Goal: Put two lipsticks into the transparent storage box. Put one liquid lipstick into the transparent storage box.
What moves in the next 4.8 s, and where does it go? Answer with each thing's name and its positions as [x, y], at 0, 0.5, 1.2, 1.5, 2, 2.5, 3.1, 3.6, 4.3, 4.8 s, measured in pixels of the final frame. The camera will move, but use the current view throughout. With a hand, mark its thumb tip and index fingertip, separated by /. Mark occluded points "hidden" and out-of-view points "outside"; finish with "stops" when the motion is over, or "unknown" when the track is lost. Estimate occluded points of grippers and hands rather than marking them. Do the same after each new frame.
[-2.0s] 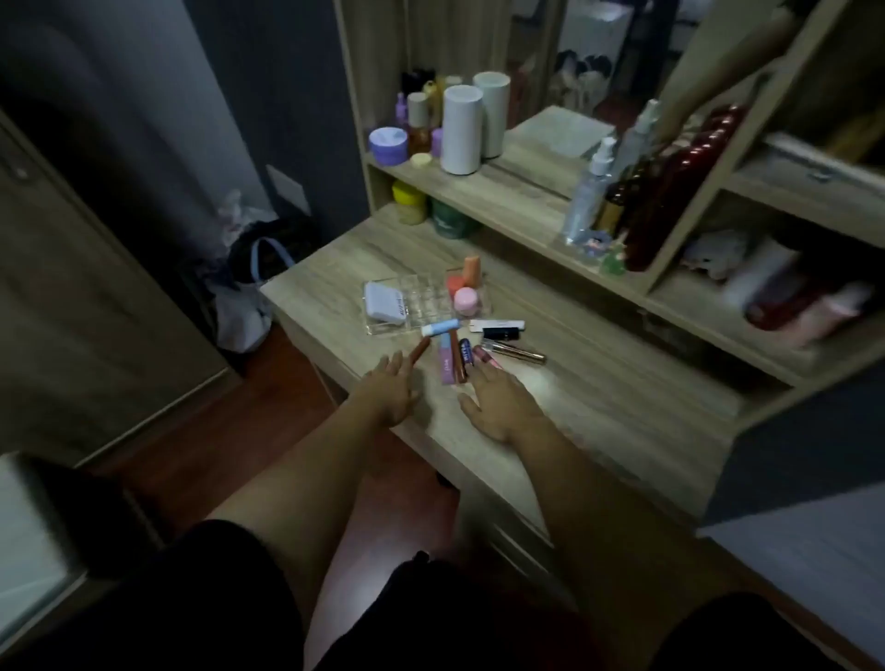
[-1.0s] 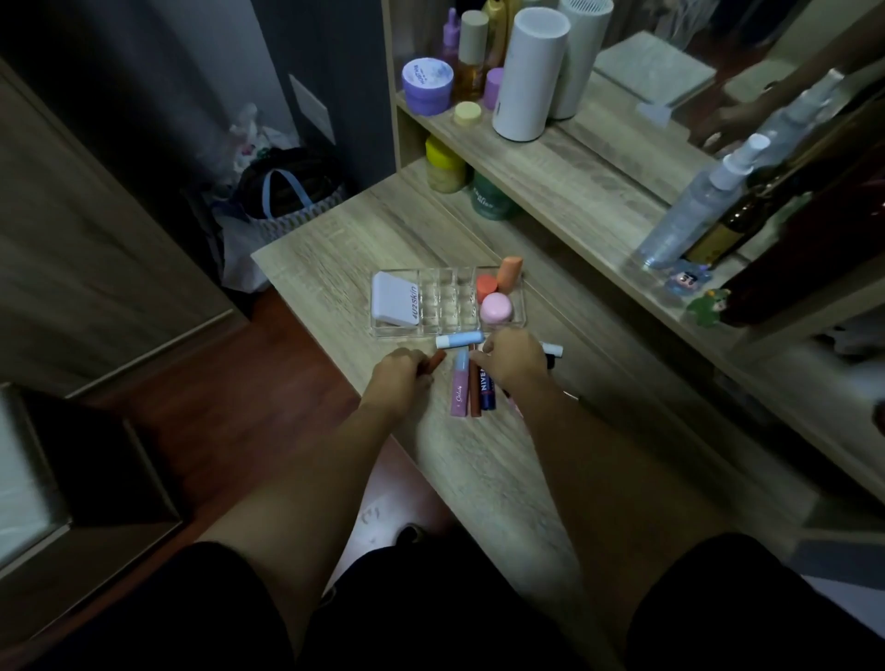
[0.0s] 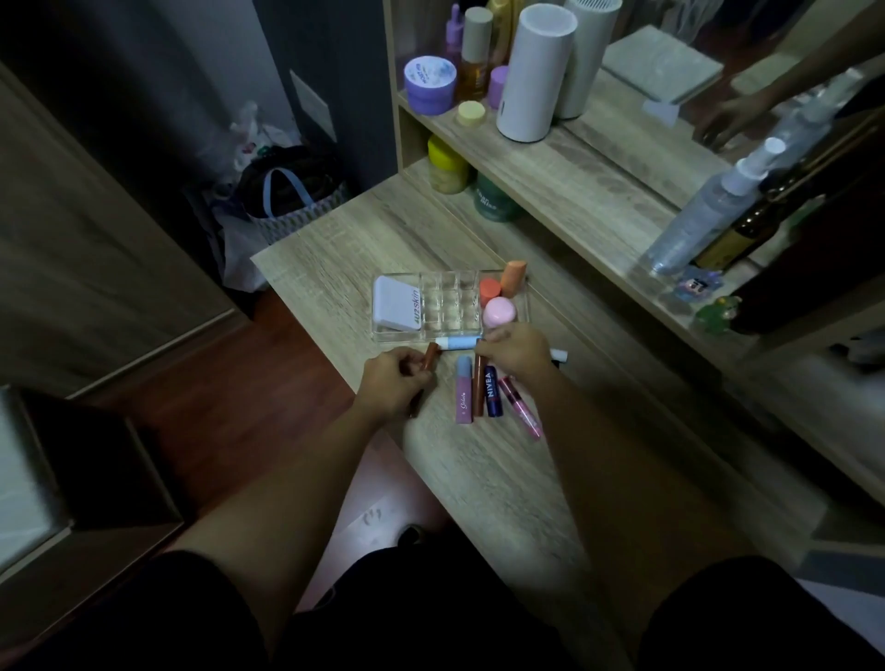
slim brown lipstick: [427, 367] [430, 301] [431, 265] stops
slim brown lipstick: [478, 383] [493, 305] [454, 265] stops
purple liquid lipstick with blue cap: [463, 390] [463, 390] [463, 390] [463, 390] [463, 390] [464, 386] [454, 368] [414, 282] [427, 288] [415, 293]
rose-gold lipstick with silver cap: [545, 389] [545, 389] [545, 389] [545, 389] [545, 389] [536, 383] [530, 360] [487, 263] [473, 268] [472, 265]
left hand: [427, 377]/[424, 362] [427, 293]/[424, 290] [434, 274]/[431, 260] [432, 275]/[429, 259] [413, 286]/[402, 263] [469, 406]/[465, 381] [461, 380]/[440, 363] [428, 289]/[411, 282] [429, 290]/[415, 284] [426, 300]/[413, 293]
right hand: [481, 345]/[486, 347] [503, 286]/[503, 275] [452, 273]/[449, 258] [453, 279]/[451, 257] [469, 286]/[471, 261] [540, 392]/[537, 377] [538, 377]/[539, 356] [488, 272]/[493, 257] [474, 284]/[476, 266] [473, 280]/[475, 254]

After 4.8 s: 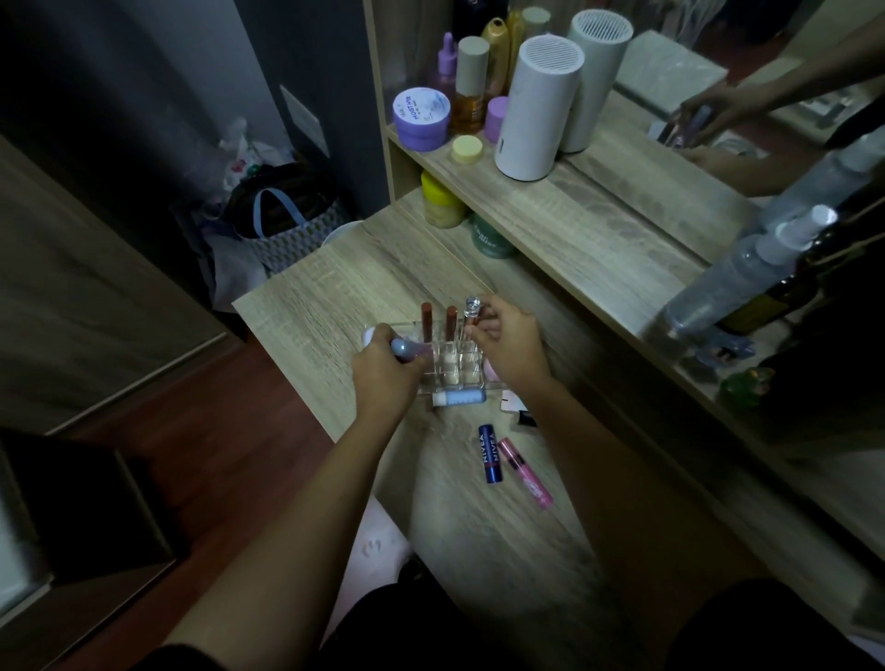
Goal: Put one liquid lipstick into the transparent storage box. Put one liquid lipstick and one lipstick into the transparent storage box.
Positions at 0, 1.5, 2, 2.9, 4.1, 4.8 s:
pink liquid lipstick: [526, 472] [532, 466] [536, 474] [439, 410] [448, 352] hidden
white lip gloss tube: [513, 401] [525, 401] [541, 397] [504, 413] [479, 350] [474, 342]
left hand: [422, 356]/[407, 349] [551, 494]/[548, 484] [537, 495]/[552, 489] [439, 401]/[451, 418] [449, 360]/[448, 346] [451, 344]/[445, 333]
right hand: [472, 331]/[475, 301] [555, 403]/[543, 392] [561, 409]/[558, 397] [511, 409]/[489, 410] [490, 354]/[489, 343] [485, 346]/[482, 333]

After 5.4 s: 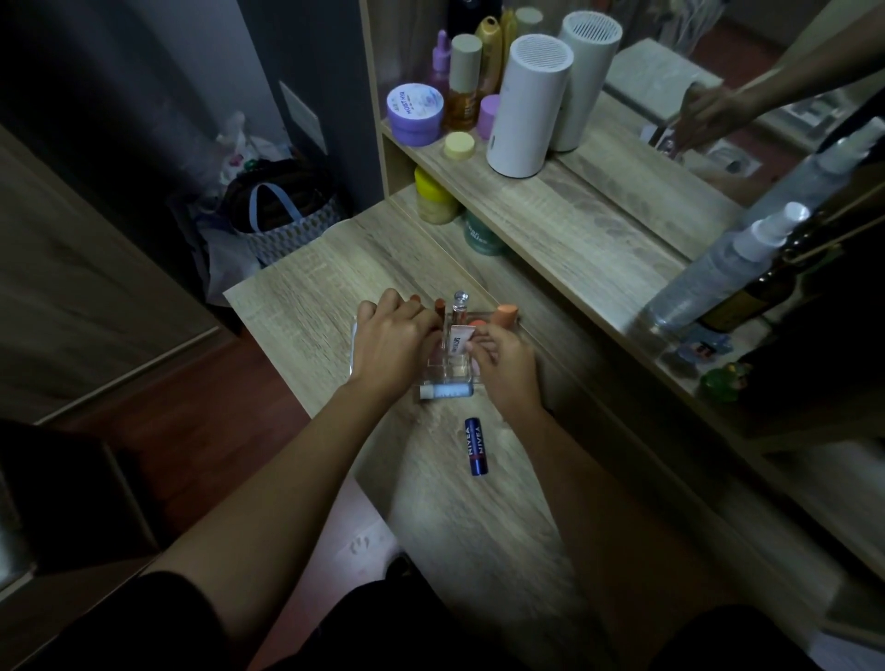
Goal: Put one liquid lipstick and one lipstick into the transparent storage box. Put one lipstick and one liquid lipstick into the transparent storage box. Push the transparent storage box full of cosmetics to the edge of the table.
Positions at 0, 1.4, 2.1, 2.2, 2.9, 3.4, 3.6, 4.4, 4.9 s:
light blue lip balm: [447, 390] [410, 389] [414, 361] stops
dark blue Nivea lip balm: [476, 445] [465, 397] [439, 359] stops
black lipstick: [534, 415] [534, 415] [534, 415] [534, 415] [516, 413] [471, 356] [464, 355] [462, 358] [459, 361]
left hand: [434, 329]/[427, 324] [419, 404]/[409, 388] [412, 368]/[409, 358] [411, 366]/[408, 358] [447, 442]/[447, 404] [440, 460]/[440, 407] [440, 461]/[439, 409] [440, 462]/[439, 409] [386, 413]/[367, 403]
right hand: [472, 347]/[467, 342] [462, 404]/[473, 382] [437, 374]/[442, 352] [436, 375]/[443, 352] [515, 417]/[514, 396] [477, 361]/[483, 339] [470, 363]/[474, 342] [469, 369]/[473, 345] [473, 374]/[499, 337]

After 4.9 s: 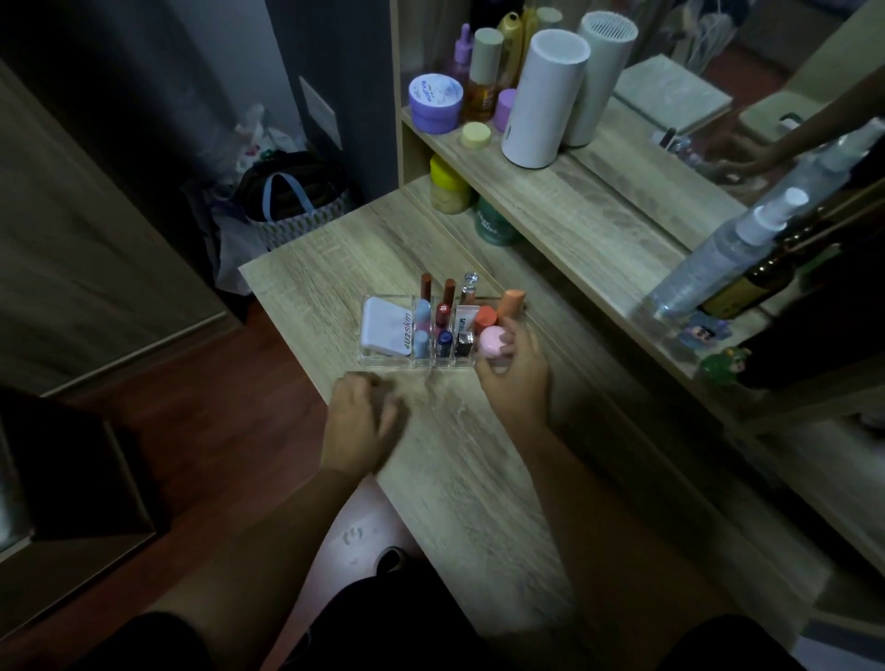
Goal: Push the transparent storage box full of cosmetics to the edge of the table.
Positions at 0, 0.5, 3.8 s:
transparent storage box: [442, 332] [442, 335] [668, 521]
slim brown lipstick: [426, 286] [426, 288] [712, 487]
slim brown lipstick: [449, 292] [450, 292] [728, 507]
purple liquid lipstick with blue cap: [422, 314] [421, 313] [681, 499]
rose-gold lipstick with silver cap: [470, 286] [469, 288] [753, 524]
pink liquid lipstick: [442, 315] [443, 316] [695, 517]
white lip gloss tube: [465, 318] [465, 321] [709, 538]
light blue lip balm: [420, 344] [420, 344] [642, 510]
dark blue Nivea lip balm: [444, 343] [443, 344] [660, 527]
black lipstick: [465, 344] [465, 345] [683, 560]
left hand: [392, 391]/[372, 381] [406, 371]/[379, 323] [632, 492]/[648, 421]
right hand: [478, 358]/[505, 324] [473, 382]/[520, 319] unknown

